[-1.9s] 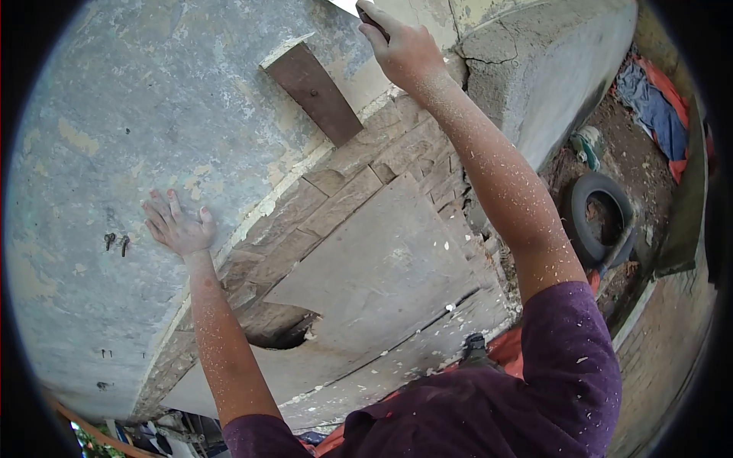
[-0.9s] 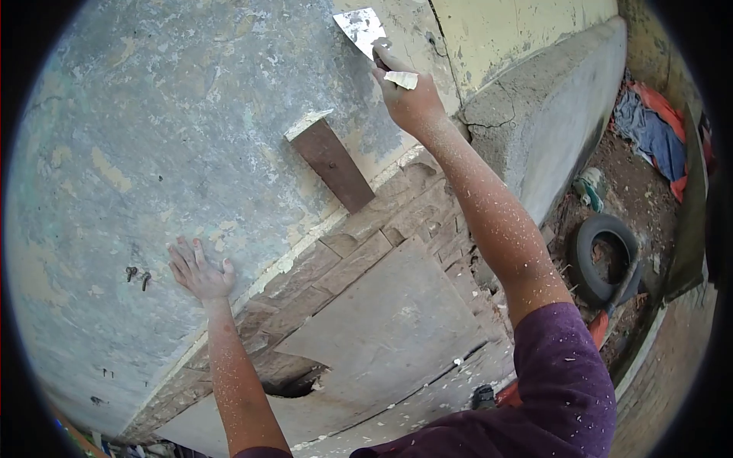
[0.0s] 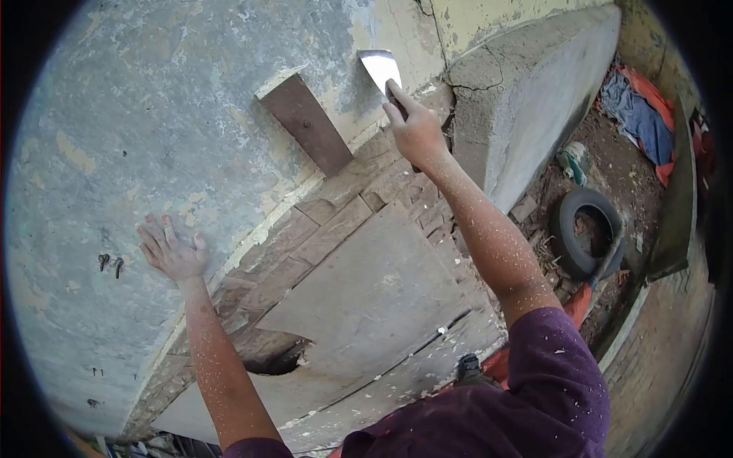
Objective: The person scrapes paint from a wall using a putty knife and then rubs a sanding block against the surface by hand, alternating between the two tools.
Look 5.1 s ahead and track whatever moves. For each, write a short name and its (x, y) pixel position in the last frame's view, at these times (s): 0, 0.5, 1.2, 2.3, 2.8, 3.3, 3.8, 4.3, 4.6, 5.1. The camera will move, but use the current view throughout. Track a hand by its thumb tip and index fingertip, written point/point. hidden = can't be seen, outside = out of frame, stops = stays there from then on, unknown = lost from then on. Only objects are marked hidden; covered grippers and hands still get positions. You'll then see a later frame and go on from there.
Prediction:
putty knife with a dark red handle: (389, 87) (444, 133) (449, 86) (331, 84) (332, 74) (333, 63) (345, 86) (359, 89) (344, 61) (367, 69)
left hand: (193, 231)/(164, 212) (193, 229)/(163, 212) (260, 149)/(229, 121) (262, 150)/(232, 123) unknown
right hand: (386, 106)/(391, 85) (445, 164)/(442, 153) (484, 10)/(471, 10) outside unknown

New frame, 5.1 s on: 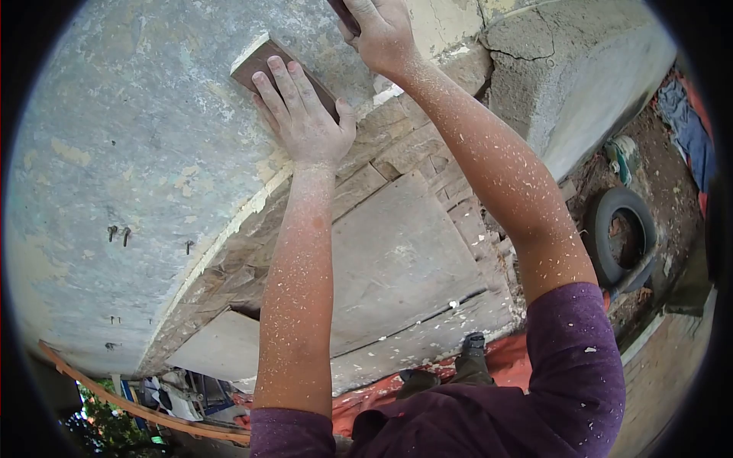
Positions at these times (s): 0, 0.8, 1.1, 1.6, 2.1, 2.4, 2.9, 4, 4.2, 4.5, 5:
putty knife with a dark red handle: (353, 27) (398, 4) outside outside outside outside outside (490, 79) (475, 89) (481, 60) outside

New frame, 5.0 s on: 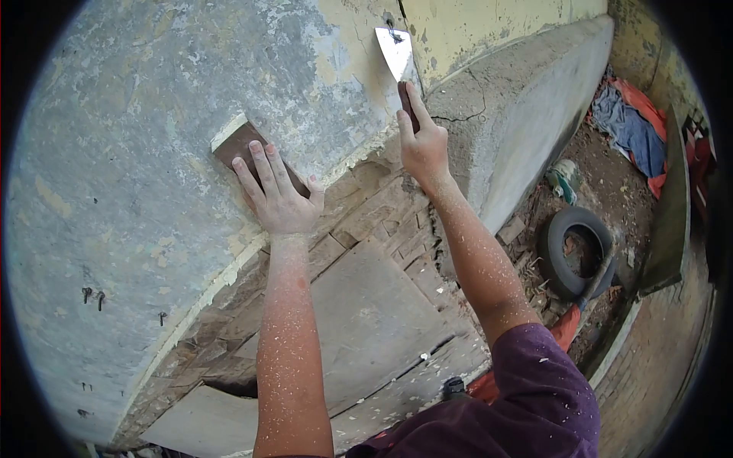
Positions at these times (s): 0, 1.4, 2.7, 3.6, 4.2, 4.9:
putty knife with a dark red handle: (400, 76) outside (387, 34) outside outside (283, 1)
right hand: (400, 127)/(409, 98) (370, 37)/(371, 4) (389, 83)/(396, 49) outside (318, 30)/outside (296, 20)/outside

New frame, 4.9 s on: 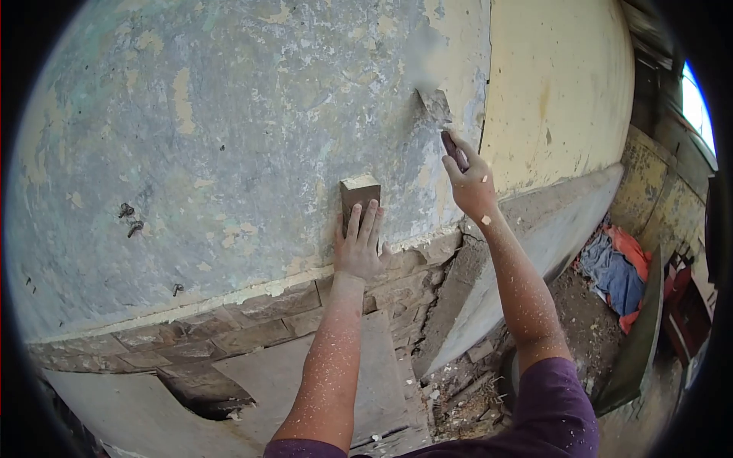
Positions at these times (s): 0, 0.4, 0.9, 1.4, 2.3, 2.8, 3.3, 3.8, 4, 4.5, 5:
putty knife with a dark red handle: (443, 127) (449, 143) (449, 83) outside (467, 106) (466, 84) (411, 96) (341, 113) (283, 78) hidden (179, 43)
left hand: (383, 241)/(379, 205) (382, 243)/(379, 207) (384, 243)/(380, 207) (383, 243)/(380, 207) (382, 242)/(380, 206) (381, 242)/(379, 206) (383, 243)/(380, 208) (376, 265)/(374, 220) (238, 245)/(209, 201) (162, 243)/(120, 208) (159, 242)/(125, 206)
right hand: (447, 145)/(452, 123) (449, 166)/(457, 146) (448, 117)/(454, 99) (455, 2)/outside (470, 136)/(476, 119) (459, 106)/(469, 89) (415, 131)/(421, 100) (353, 158)/(349, 116) (300, 124)/(304, 83) outside (176, 74)/(193, 38)

